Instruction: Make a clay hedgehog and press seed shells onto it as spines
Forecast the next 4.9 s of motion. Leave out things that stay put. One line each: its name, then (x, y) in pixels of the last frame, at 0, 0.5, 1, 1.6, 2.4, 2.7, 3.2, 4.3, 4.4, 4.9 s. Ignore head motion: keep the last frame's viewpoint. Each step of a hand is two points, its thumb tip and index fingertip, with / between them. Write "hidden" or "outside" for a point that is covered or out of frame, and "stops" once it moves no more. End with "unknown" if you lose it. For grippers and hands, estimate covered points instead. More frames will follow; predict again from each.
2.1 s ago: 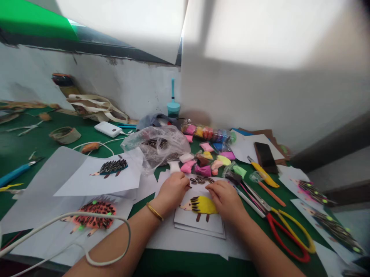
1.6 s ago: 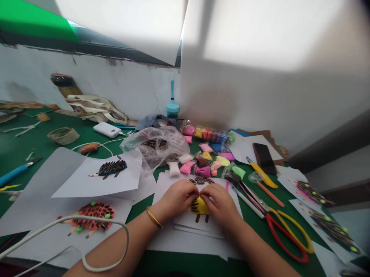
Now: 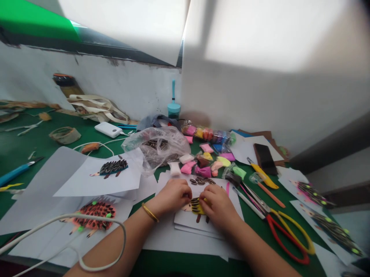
dark sunflower seed shell: hidden hidden hidden hidden hidden hidden hidden (209, 186) (210, 188) (203, 201)
left hand: (188, 200)/(191, 200) (188, 199)/(191, 200) (189, 197)/(196, 198) (189, 198)/(195, 198) (190, 198)/(195, 197) (190, 198)/(195, 198) (190, 196)/(194, 196) stops
right hand: (202, 200)/(200, 201) (201, 200)/(200, 202) (203, 200)/(200, 201) (202, 200)/(200, 201) (202, 199)/(199, 201) (202, 200)/(200, 202) (209, 192)/(206, 193) (212, 186)/(210, 188) (213, 188)/(210, 190) (208, 201)/(204, 202)

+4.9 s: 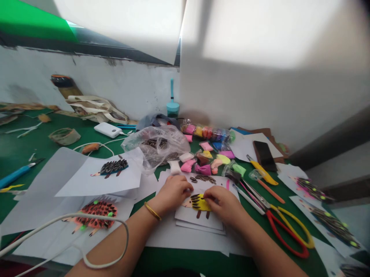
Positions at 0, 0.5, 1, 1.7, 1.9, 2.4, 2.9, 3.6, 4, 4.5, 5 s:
dark sunflower seed shell: hidden hidden hidden hidden hidden hidden hidden (206, 183) (205, 191) (202, 202) (200, 202)
right hand: (208, 198)/(205, 200) (204, 199)/(201, 201) (203, 200)/(199, 202) (205, 199)/(204, 201) (204, 198)/(202, 201) (203, 198)/(201, 201) (216, 182)/(215, 184) (208, 183)/(207, 184) (211, 193)/(206, 192) (206, 202)/(204, 203) (204, 201)/(204, 204)

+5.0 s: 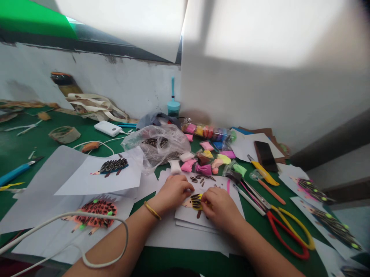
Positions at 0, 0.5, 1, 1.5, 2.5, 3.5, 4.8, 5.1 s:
dark sunflower seed shell: hidden hidden hidden hidden (209, 187) (201, 203) stops
right hand: (204, 201)/(204, 204) (203, 202)/(204, 205) (204, 203)/(203, 204) (202, 201)/(203, 205) (213, 187)/(209, 188) (204, 202)/(203, 205) (205, 203)/(204, 206) (209, 197)/(208, 199)

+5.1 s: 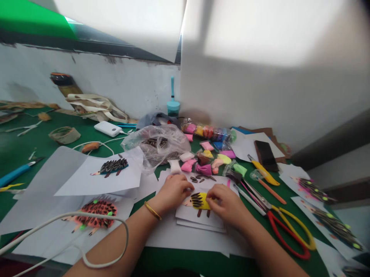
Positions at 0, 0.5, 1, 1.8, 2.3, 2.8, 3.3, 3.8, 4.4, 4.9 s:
dark sunflower seed shell: hidden (215, 182) (209, 194) (203, 205) (205, 205) (203, 205) (202, 205) (202, 205) (202, 205) hidden
right hand: (209, 197)/(209, 199) (217, 184)/(218, 187) (213, 196)/(210, 197) (208, 204)/(205, 205) (209, 204)/(208, 206) (206, 204)/(206, 207) (206, 204)/(206, 208) (205, 205)/(205, 208) (205, 205)/(205, 208) (214, 188)/(201, 179)

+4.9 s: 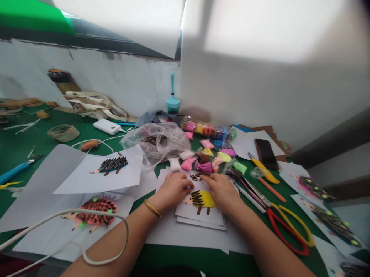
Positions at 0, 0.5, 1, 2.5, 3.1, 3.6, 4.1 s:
dark sunflower seed shell: (201, 175) (212, 178) (204, 190) (202, 191) (201, 191) (201, 192) hidden
right hand: (214, 186)/(201, 177) (215, 180)/(213, 181) (209, 191)/(205, 191) (205, 190)/(204, 192) (205, 190)/(204, 191) (213, 182)/(206, 178) (212, 180)/(210, 179)

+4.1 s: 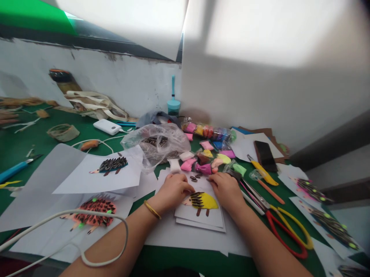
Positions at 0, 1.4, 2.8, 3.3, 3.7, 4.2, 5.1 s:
dark sunflower seed shell: (208, 179) (204, 194) stops
right hand: (212, 181)/(210, 181) (209, 193)/(206, 195) (205, 190)/(201, 192) (205, 191)/(201, 193) (209, 191)/(205, 191) (206, 192)/(203, 194) (206, 192)/(203, 194)

